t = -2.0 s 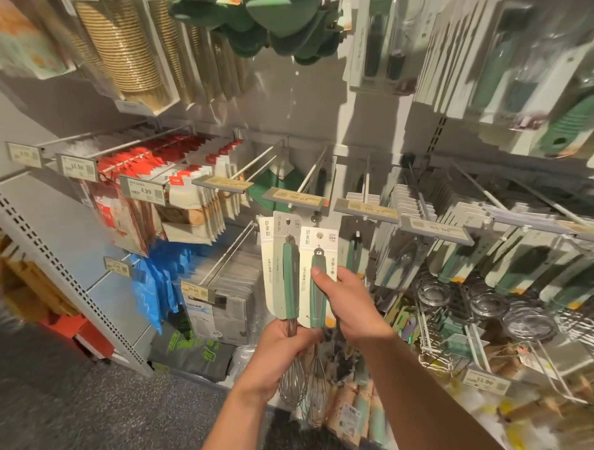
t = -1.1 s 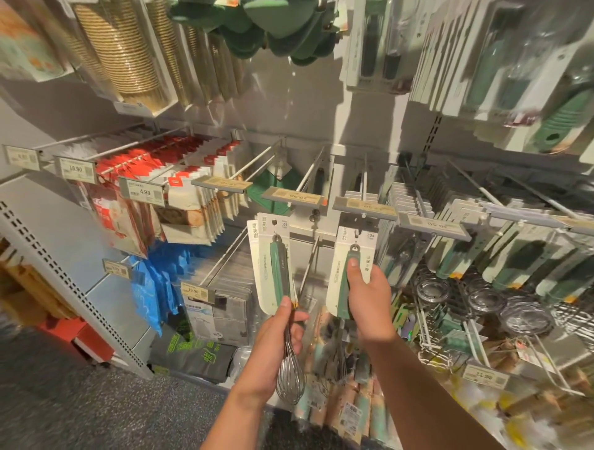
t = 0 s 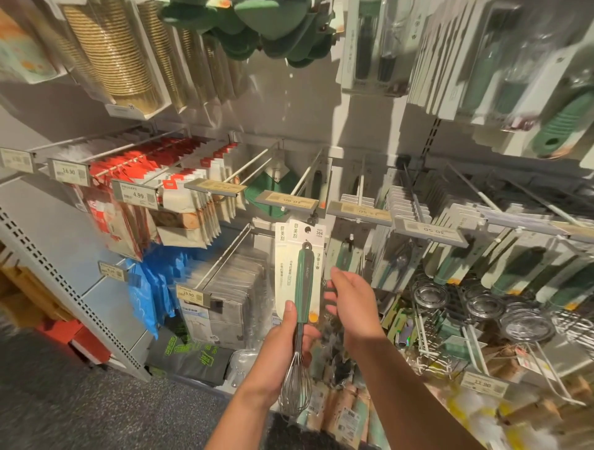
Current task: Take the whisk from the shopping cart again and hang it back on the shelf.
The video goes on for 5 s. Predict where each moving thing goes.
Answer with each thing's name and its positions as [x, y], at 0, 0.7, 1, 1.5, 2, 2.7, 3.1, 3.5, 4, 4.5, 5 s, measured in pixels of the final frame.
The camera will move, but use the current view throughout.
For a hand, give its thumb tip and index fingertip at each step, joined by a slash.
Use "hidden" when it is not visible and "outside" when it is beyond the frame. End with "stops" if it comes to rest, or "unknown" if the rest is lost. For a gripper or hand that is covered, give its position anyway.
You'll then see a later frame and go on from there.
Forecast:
green-handled whisk on card: [302, 311] [317, 317] [341, 320] [339, 296] [345, 267] [345, 267] hidden hidden hidden hidden hidden
green-handled whisk on card: [283, 304] [282, 314] [280, 314] [286, 311] [291, 311] [308, 318] [330, 313] [339, 309] [339, 279] [339, 262] [339, 260]
left hand: [290, 301]/[321, 335] [304, 312]/[310, 345] [291, 310]/[304, 335] [286, 309]/[311, 335] [287, 307]/[315, 336] [300, 308]/[330, 350] [324, 329]/[331, 340] [316, 321]/[323, 315] [303, 312]/[310, 306] [291, 301]/[299, 296] [343, 333]/[347, 346]
right hand: [331, 267]/[325, 281] [322, 278]/[319, 275] [343, 270]/[341, 266] [347, 250]/[346, 255] [337, 259]/[357, 275] [308, 263]/[302, 271] [339, 268]/[333, 266] [349, 267]/[348, 265] [347, 241]/[349, 257] [341, 243]/[352, 256] [373, 330]/[363, 348]

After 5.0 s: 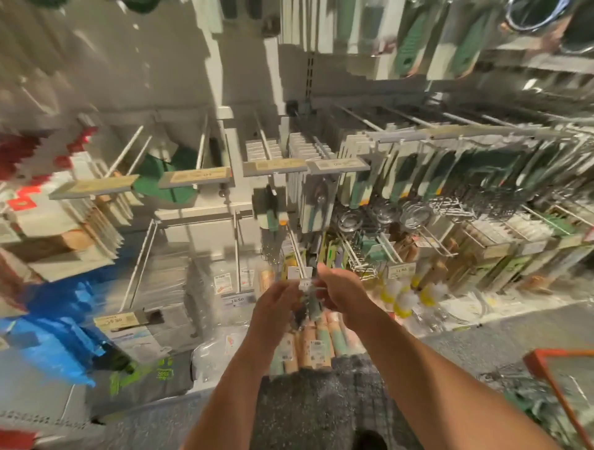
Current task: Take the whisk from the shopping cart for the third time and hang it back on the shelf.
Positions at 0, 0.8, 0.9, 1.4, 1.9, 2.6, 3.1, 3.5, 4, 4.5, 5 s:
left hand: [298, 281]/[304, 290] outside outside outside outside outside outside outside outside outside outside
right hand: [319, 268]/[316, 285] outside outside outside outside outside outside outside outside outside outside

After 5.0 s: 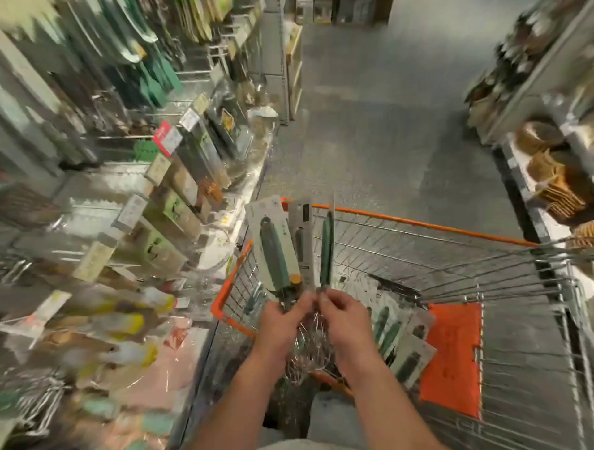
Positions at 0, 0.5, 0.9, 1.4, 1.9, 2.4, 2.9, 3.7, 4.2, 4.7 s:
green-handled whisk on card: [326, 278] [159, 303] outside outside hidden hidden hidden outside hidden hidden
green-handled whisk on card: [303, 276] [133, 309] outside outside hidden hidden hidden hidden hidden hidden
green-handled whisk on card: [280, 280] [94, 333] outside outside hidden hidden hidden hidden hidden hidden
left hand: [315, 294]/[315, 300] [138, 326]/[147, 331] outside outside unknown
right hand: [318, 298]/[314, 294] [177, 317]/[161, 329] [52, 423]/outside outside unknown

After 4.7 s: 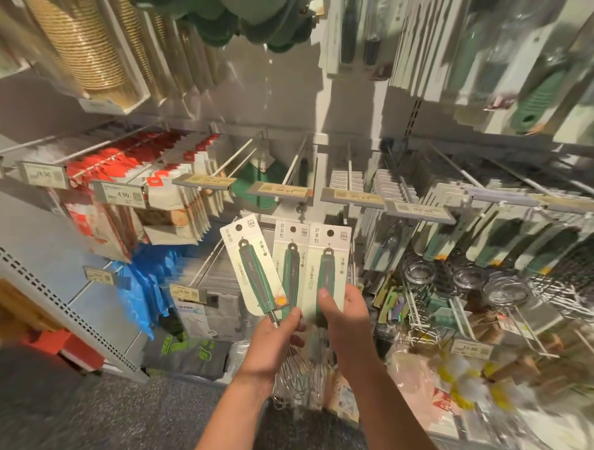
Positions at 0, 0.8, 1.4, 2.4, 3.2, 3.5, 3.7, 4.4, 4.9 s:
green-handled whisk on card: [325, 306] [338, 271] [341, 248] hidden hidden hidden hidden hidden hidden
green-handled whisk on card: [290, 302] [287, 298] [306, 294] [335, 302] [336, 265] [337, 252] [336, 248] [336, 248] hidden
green-handled whisk on card: [265, 302] [259, 293] [272, 288] [278, 298] [279, 290] [282, 290] [281, 291] [306, 304] [325, 295]
left hand: [298, 307]/[306, 316] [281, 292]/[299, 326] [296, 291]/[309, 295] [304, 304]/[313, 317] [274, 285]/[307, 316] [280, 284]/[306, 313] [281, 287]/[303, 317] [306, 302]/[321, 335] [315, 309]/[332, 327]
right hand: [320, 295]/[322, 298] [344, 241]/[339, 243] [328, 258]/[320, 264] [343, 264]/[340, 261] [340, 232]/[337, 245] [340, 231]/[345, 242] [339, 239]/[342, 260] [312, 267]/[306, 280] [333, 260]/[332, 270]

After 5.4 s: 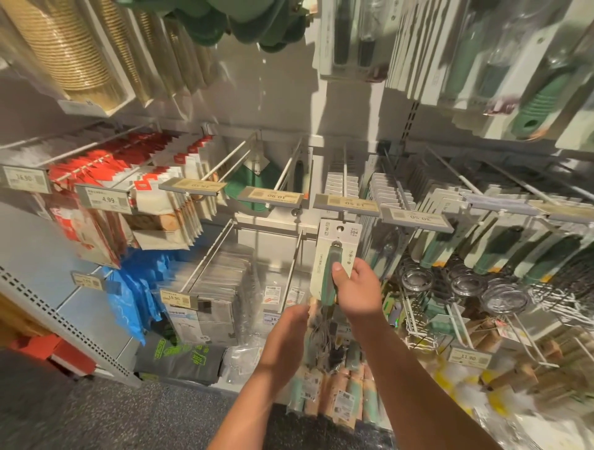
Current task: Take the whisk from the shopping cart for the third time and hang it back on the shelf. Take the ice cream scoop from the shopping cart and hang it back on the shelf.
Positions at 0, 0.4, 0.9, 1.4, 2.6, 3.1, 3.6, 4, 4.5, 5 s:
green-handled whisk on card: [329, 295] [328, 279] [327, 260] [327, 260] hidden hidden hidden hidden hidden hidden
left hand: [306, 311]/[318, 313] [291, 290]/[301, 291] [272, 291]/[290, 297] [316, 337]/[322, 360] outside outside outside outside outside outside
right hand: [332, 257]/[337, 272] [336, 243]/[335, 247] [336, 256]/[338, 270] [361, 365]/[354, 372] outside outside outside outside outside outside

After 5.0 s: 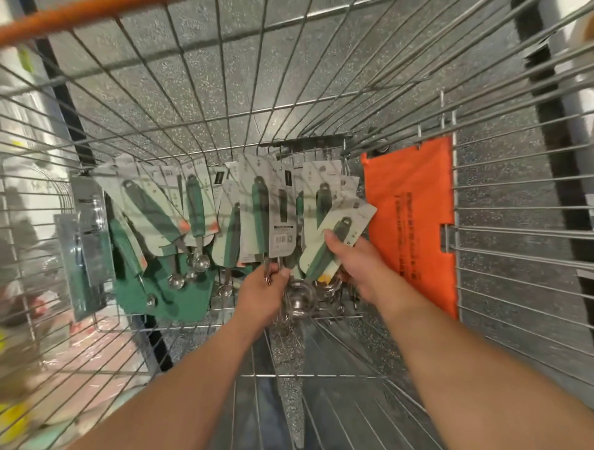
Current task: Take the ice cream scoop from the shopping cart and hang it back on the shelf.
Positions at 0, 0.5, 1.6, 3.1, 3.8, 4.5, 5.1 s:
bunch of carded green whisks: [266, 243] [248, 239] [207, 236] outside hidden hidden hidden
green-handled metal scoop on card: [321, 260] [299, 279] [257, 283] hidden hidden hidden hidden
green-handled metal scoop on card: [343, 199] [343, 199] [322, 249] hidden hidden hidden hidden
left hand: [286, 268]/[287, 274] [308, 288]/[274, 265] [258, 285]/[233, 273] unknown
right hand: [322, 232]/[323, 235] [291, 238]/[299, 248] [305, 245]/[338, 247] unknown

